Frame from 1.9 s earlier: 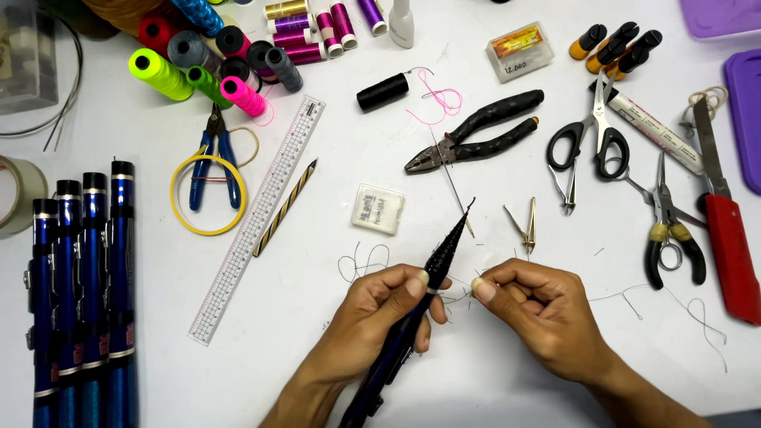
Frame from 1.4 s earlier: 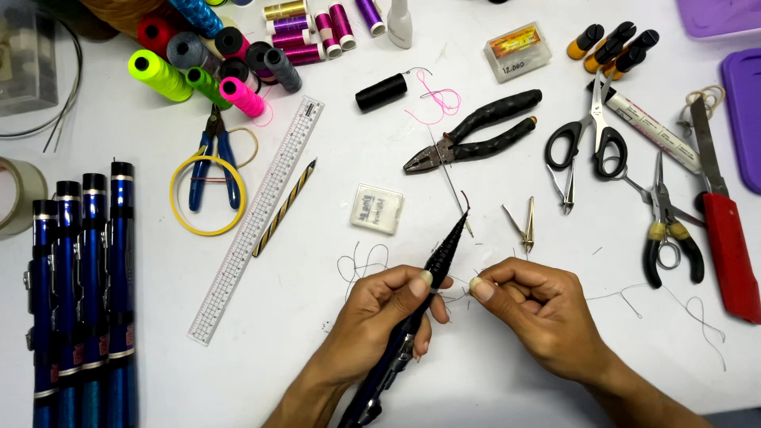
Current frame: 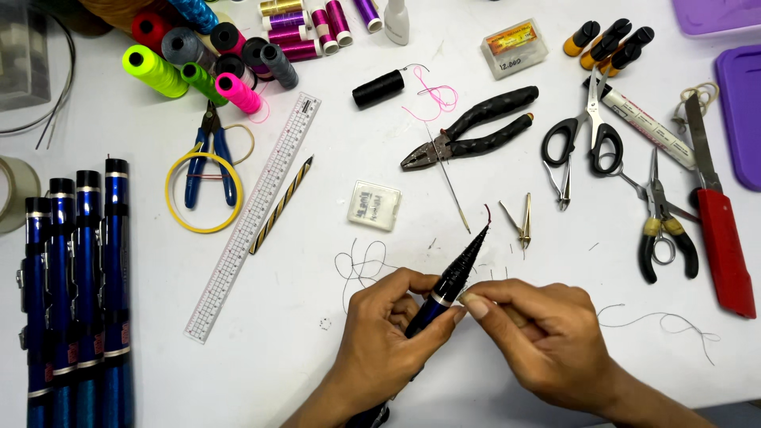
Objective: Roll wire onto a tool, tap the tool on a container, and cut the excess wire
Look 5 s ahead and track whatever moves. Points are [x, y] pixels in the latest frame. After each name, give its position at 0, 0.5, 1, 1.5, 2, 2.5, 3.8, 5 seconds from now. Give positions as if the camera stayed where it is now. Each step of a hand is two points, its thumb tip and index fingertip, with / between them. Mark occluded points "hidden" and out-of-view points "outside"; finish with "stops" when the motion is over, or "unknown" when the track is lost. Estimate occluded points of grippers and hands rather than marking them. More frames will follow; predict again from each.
dark blue telescopic fishing rod with black tapered tip: [417, 329] [408, 333] [402, 325] [386, 323] [385, 324] [393, 327] [404, 333] [403, 337]
thin black thread: [464, 296] [463, 291] [471, 291] [473, 284] [481, 293] [473, 290] [471, 295] [464, 301]
left hand: [461, 312]/[444, 295] [436, 294]/[444, 308] [444, 307]/[425, 293] [407, 276]/[434, 277] [432, 298]/[405, 274] [414, 282]/[440, 280] [428, 296]/[442, 286] [431, 275]/[454, 302]
right hand: [470, 304]/[463, 299] [471, 299]/[466, 293] [477, 296]/[474, 298] [480, 289]/[480, 294] [491, 300]/[484, 301] [479, 294]/[476, 299] [482, 299]/[472, 300] [473, 305]/[468, 308]

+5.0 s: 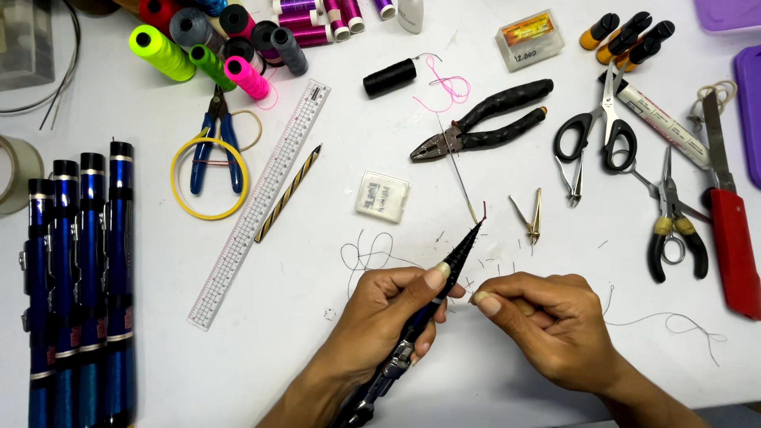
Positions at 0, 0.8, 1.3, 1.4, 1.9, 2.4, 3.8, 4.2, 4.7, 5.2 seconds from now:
left hand: [442, 270]/[463, 298] [441, 274]/[463, 306] [451, 306]/[418, 301] [450, 308]/[423, 303] [443, 302]/[440, 308] [455, 317]/[429, 295] [440, 295]/[450, 297] [435, 277]/[456, 299] [437, 274]/[455, 307] [458, 317]/[428, 299]

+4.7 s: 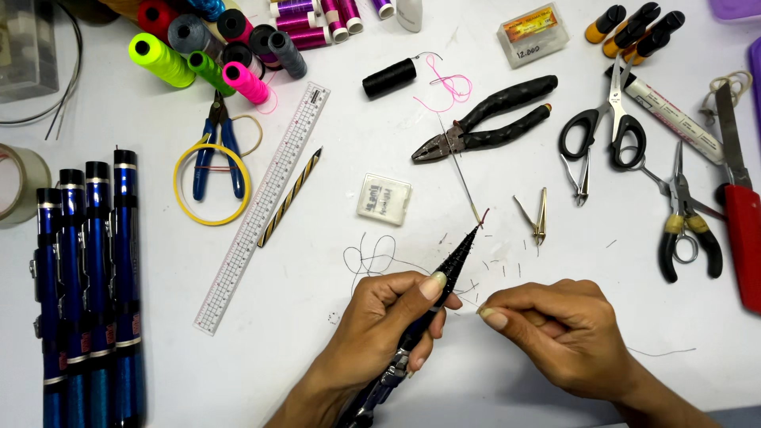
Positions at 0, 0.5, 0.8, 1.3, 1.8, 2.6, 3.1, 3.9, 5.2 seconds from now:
left hand: [439, 278]/[458, 311] [461, 322]/[431, 303] [455, 313]/[433, 314] [465, 318]/[441, 292] [460, 316]/[442, 304] [441, 304]/[420, 294] [443, 309]/[417, 293] [437, 301]/[437, 309] [452, 305]/[442, 301]
right hand: [488, 315]/[485, 317] [489, 314]/[484, 312] [489, 312]/[485, 312] [483, 315]/[473, 305] [483, 311]/[475, 304] stops

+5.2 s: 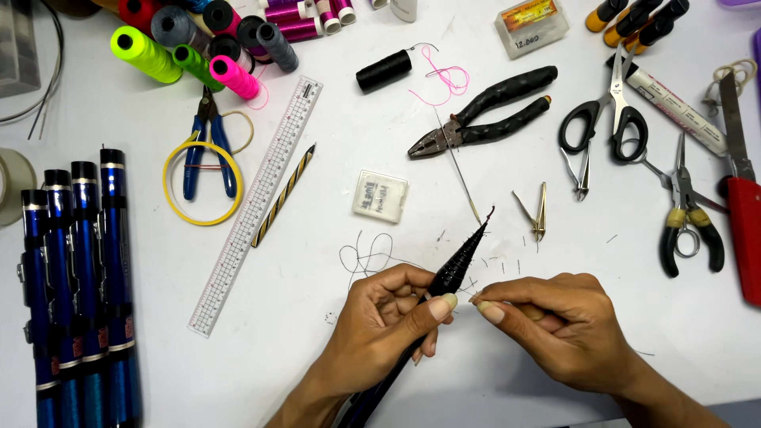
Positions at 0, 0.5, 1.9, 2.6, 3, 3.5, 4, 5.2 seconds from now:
dark blue telescopic fishing rod with black tapered tip: [413, 334] [395, 331] [406, 330] [405, 333] [403, 334] [398, 334] [401, 329] [404, 328]
left hand: [448, 304]/[438, 300] [446, 307]/[421, 301] [434, 297]/[439, 300] [430, 278]/[442, 303] [428, 278]/[445, 306] [453, 319]/[424, 295] [441, 297]/[431, 306] [428, 277]/[450, 297]

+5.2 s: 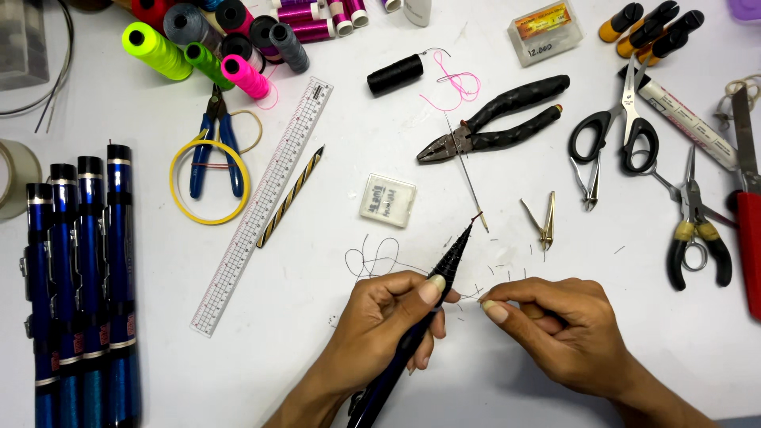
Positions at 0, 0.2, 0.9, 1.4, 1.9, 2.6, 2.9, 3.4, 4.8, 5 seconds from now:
dark blue telescopic fishing rod with black tapered tip: [411, 334] [404, 335] [326, 323] [319, 322] [336, 325] [324, 329] [322, 322] [336, 328] [348, 331] [364, 336]
thin black thread: [482, 301] [484, 310] [649, 291] [568, 315] [472, 343] [553, 303] [619, 249] [583, 357] stops
left hand: [437, 284]/[458, 305] [431, 276]/[447, 305] [335, 227]/[369, 254] [324, 229]/[359, 250] [353, 240]/[384, 266] [339, 234]/[370, 263] [331, 230]/[364, 259] [354, 235]/[383, 265] [372, 242]/[395, 273] [394, 252]/[412, 285]
right hand: [492, 308]/[485, 303] [489, 310]/[493, 321] [662, 267]/[650, 276] unknown

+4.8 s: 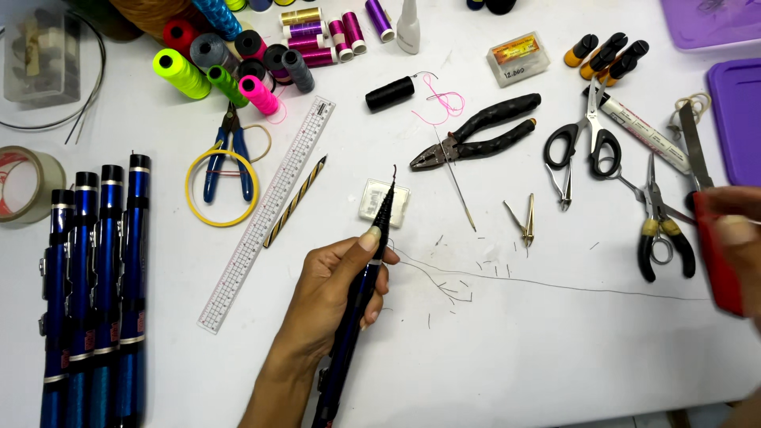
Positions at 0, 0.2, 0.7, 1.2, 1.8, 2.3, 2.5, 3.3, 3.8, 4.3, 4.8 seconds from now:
dark blue telescopic fishing rod with black tapered tip: [352, 315] [367, 319] [378, 318] [382, 318] [389, 310] [391, 312] [393, 312] [393, 312] [391, 312] [393, 312] [398, 314]
thin black thread: [553, 285] [553, 285] [454, 272] [462, 273] stops
left hand: [373, 233]/[394, 264] [394, 241]/[410, 274] [407, 252]/[422, 279] [434, 288]/[416, 268] [413, 266]/[409, 284] [427, 278]/[408, 271] [415, 268]/[434, 271] [412, 263]/[440, 270] [410, 265]/[433, 272] [413, 267]/[430, 274] [424, 272]/[420, 282]
right hand: [727, 219]/[708, 195] [492, 253]/[477, 210] [464, 276]/[458, 291] [473, 285]/[469, 281] stops

